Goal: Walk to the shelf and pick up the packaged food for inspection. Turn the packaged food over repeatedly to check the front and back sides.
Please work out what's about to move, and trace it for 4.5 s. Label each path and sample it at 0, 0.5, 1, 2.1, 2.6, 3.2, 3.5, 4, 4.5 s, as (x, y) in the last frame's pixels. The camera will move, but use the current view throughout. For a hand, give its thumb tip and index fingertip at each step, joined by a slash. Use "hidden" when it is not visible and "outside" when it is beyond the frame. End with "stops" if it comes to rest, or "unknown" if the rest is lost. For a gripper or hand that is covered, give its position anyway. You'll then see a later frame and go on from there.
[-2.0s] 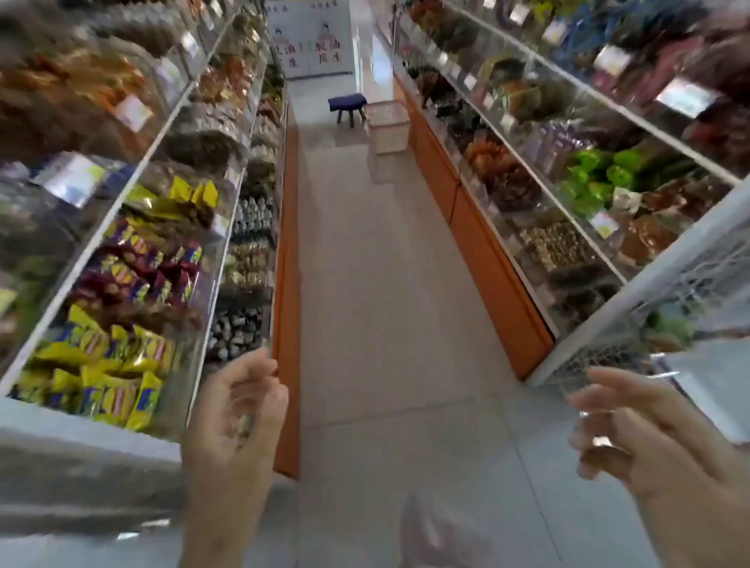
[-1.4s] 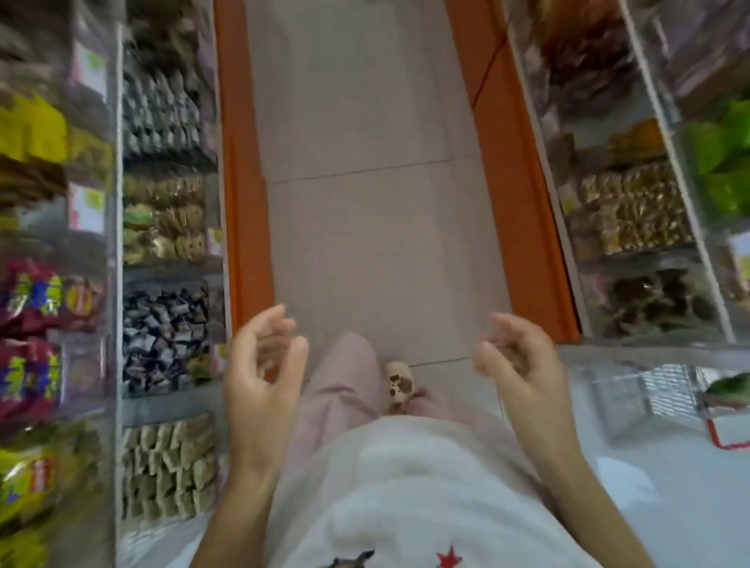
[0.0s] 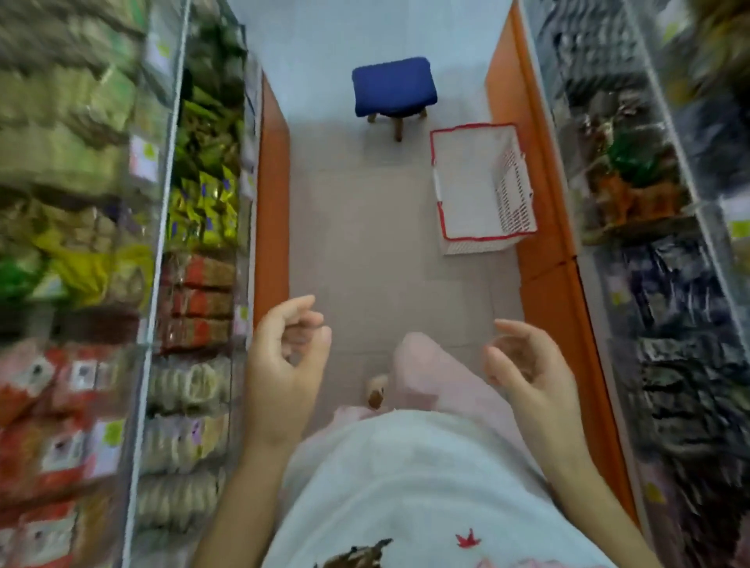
left hand: (322, 328)/(314, 298) outside outside outside outside outside outside outside outside
right hand: (484, 353)/(492, 326) outside outside outside outside outside outside outside outside

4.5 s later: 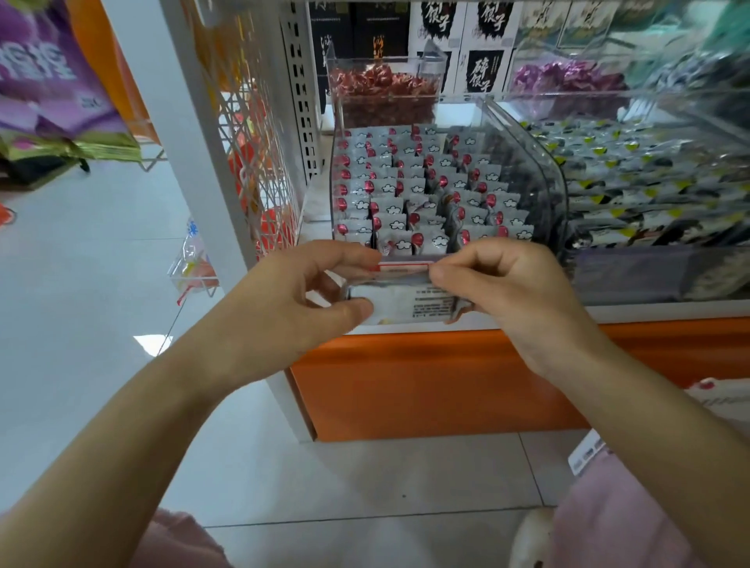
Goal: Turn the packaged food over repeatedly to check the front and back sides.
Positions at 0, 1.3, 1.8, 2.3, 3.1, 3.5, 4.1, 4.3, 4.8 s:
white and yellow snack packet: (401, 300) (396, 204) (354, 243) stops
white and yellow snack packet: hidden hidden (349, 224) (367, 178) (390, 223) (393, 230) (402, 255) (391, 270) (390, 247)
left hand: (376, 299)/(393, 250) (365, 275)/(330, 166) (361, 291)/(328, 170) (362, 253)/(317, 153) (317, 216)/(340, 212) (329, 206)/(363, 228) (379, 260)/(387, 226) (367, 239)/(368, 263) (380, 256)/(383, 229)
right hand: (427, 272)/(425, 281) (401, 186)/(410, 173) (360, 197)/(350, 213) (384, 125)/(384, 130) (458, 249)/(439, 229) (461, 228)/(445, 200) (432, 222)/(429, 245) (421, 234)/(418, 256) (430, 226)/(415, 219)

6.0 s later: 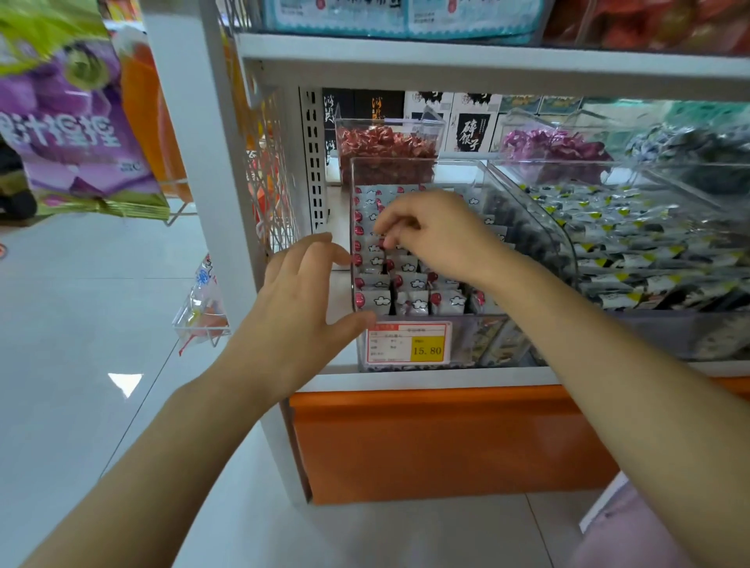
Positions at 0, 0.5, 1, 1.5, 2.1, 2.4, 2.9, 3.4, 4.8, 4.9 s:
white and yellow snack packet: hidden (390, 229) (429, 271) (408, 275) (426, 287) (436, 303) (419, 315) (412, 266) hidden hidden
white and yellow snack packet: hidden hidden hidden hidden hidden hidden hidden hidden (392, 214) (412, 217)
left hand: (376, 312)/(353, 250) (369, 288)/(341, 233) (369, 262)/(381, 269) (338, 266)/(359, 287) (387, 284)/(380, 262) (410, 303)/(414, 275) (386, 279)/(378, 315) (392, 265)/(380, 234) (370, 266)/(342, 204) (374, 257)/(349, 206)
right hand: (391, 225)/(367, 227) (407, 183)/(406, 183) (490, 261)/(483, 260) (479, 290)/(468, 269) (467, 277)/(455, 258) (468, 269)/(465, 282) (448, 281)/(442, 295) (445, 279)/(446, 239) (411, 172)/(411, 173) (455, 181)/(456, 186)

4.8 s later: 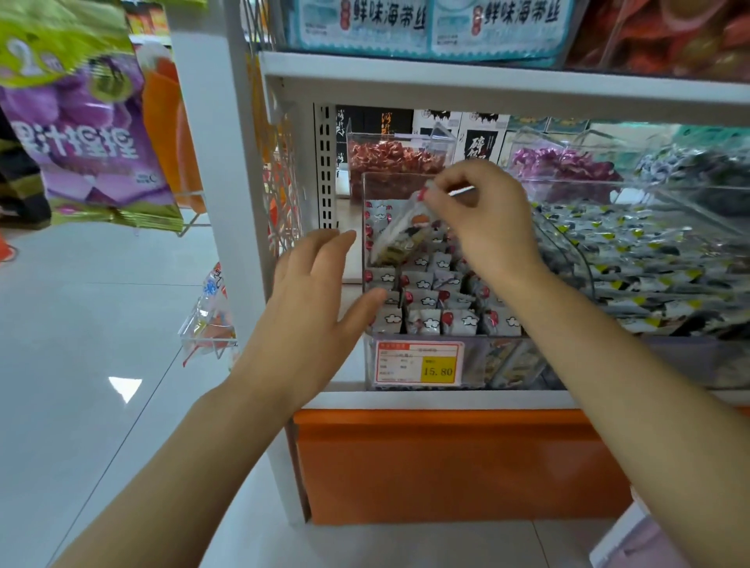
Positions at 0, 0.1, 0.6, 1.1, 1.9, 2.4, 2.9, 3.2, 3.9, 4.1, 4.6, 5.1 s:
white and yellow snack packet: (404, 231) (425, 234) (433, 274) (431, 285) (432, 330) (443, 313) (438, 223) (405, 230) hidden hidden hidden hidden
white and yellow snack packet: hidden hidden hidden hidden hidden hidden hidden hidden hidden hidden (433, 257) (429, 276)
left hand: (383, 284)/(354, 220) (386, 275)/(362, 222) (361, 266)/(389, 282) (397, 285)/(392, 272) (404, 293)/(398, 316) (435, 331)/(426, 291) (409, 302)/(370, 222) (399, 303)/(369, 222) (399, 302)/(374, 220) (397, 299)/(371, 219) (382, 267)/(367, 228) (362, 256)/(395, 273)
right hand: (425, 189)/(426, 191) (470, 200)/(472, 205) (500, 271)/(488, 270) (486, 274)/(480, 278) (458, 293)/(455, 305) (475, 278)/(469, 293) (464, 209)/(471, 211) (399, 211)/(413, 208) (370, 240)/(374, 236) (369, 236)/(372, 234) (491, 232)/(487, 239) (498, 299)/(492, 279)

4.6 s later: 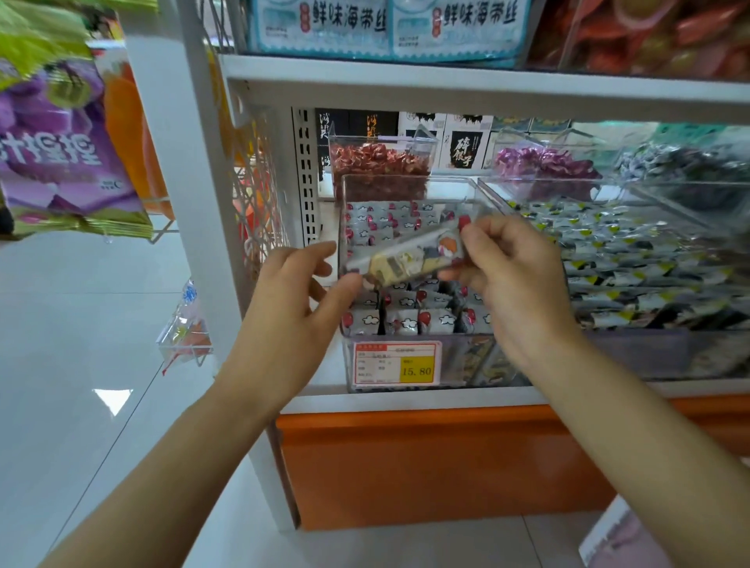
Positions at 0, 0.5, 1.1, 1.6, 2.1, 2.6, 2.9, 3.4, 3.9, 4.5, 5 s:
white and yellow snack packet: (408, 256) (402, 276) (406, 287) (418, 303) (413, 338) (421, 311) (426, 316) (426, 263) (466, 229) (373, 213) hidden
left hand: (355, 268)/(341, 229) (334, 258)/(368, 273) (348, 272)/(365, 256) (388, 317)/(401, 270) (394, 306)/(379, 339) (406, 336)/(399, 280) (410, 330)/(411, 284) (388, 275)/(358, 226) (393, 251)/(384, 240) (380, 270)/(371, 215) (389, 287)/(339, 206)
right hand: (464, 230)/(460, 237) (470, 296)/(465, 277) (471, 266)/(461, 230) (453, 280)/(445, 269) (436, 294)/(431, 301) (449, 279)/(449, 303) (460, 294)/(453, 312) (461, 258)/(458, 247) (487, 217)/(495, 213) (354, 221)/(372, 210) (359, 211)/(358, 216)

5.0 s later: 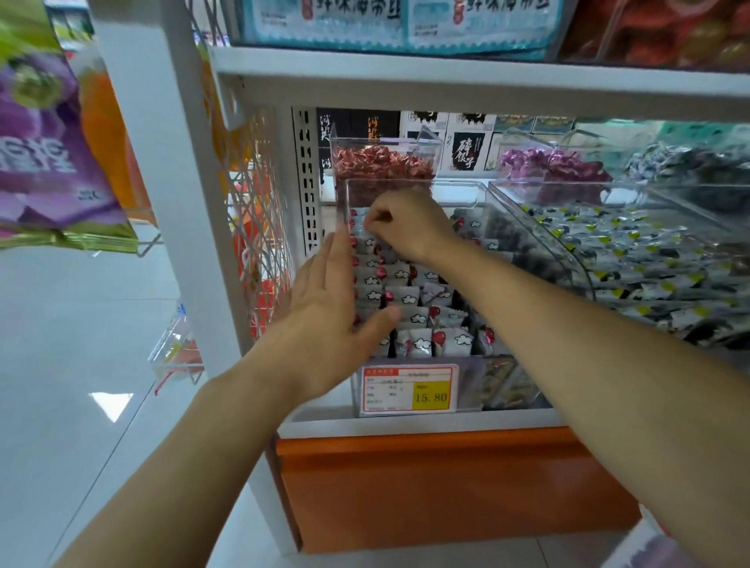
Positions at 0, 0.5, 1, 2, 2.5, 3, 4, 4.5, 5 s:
white and yellow snack packet: hidden (384, 208) (452, 278) (434, 289) (462, 313) (442, 335) (438, 292) (430, 214) (383, 217)
left hand: (401, 305)/(345, 215) (402, 303)/(345, 212) (392, 281)/(396, 285) (398, 289)/(391, 270) (438, 320)/(434, 287) (414, 301)/(402, 327) (417, 299)/(402, 242) (395, 278)/(351, 213) (389, 282)/(352, 215)
right hand: (365, 219)/(364, 224) (401, 169)/(402, 174) (520, 255)/(523, 271) (477, 293)/(490, 288) (491, 273)/(493, 297) (473, 293)/(470, 311) (497, 285)/(469, 274) (441, 208)/(456, 194) (377, 210)/(388, 190)

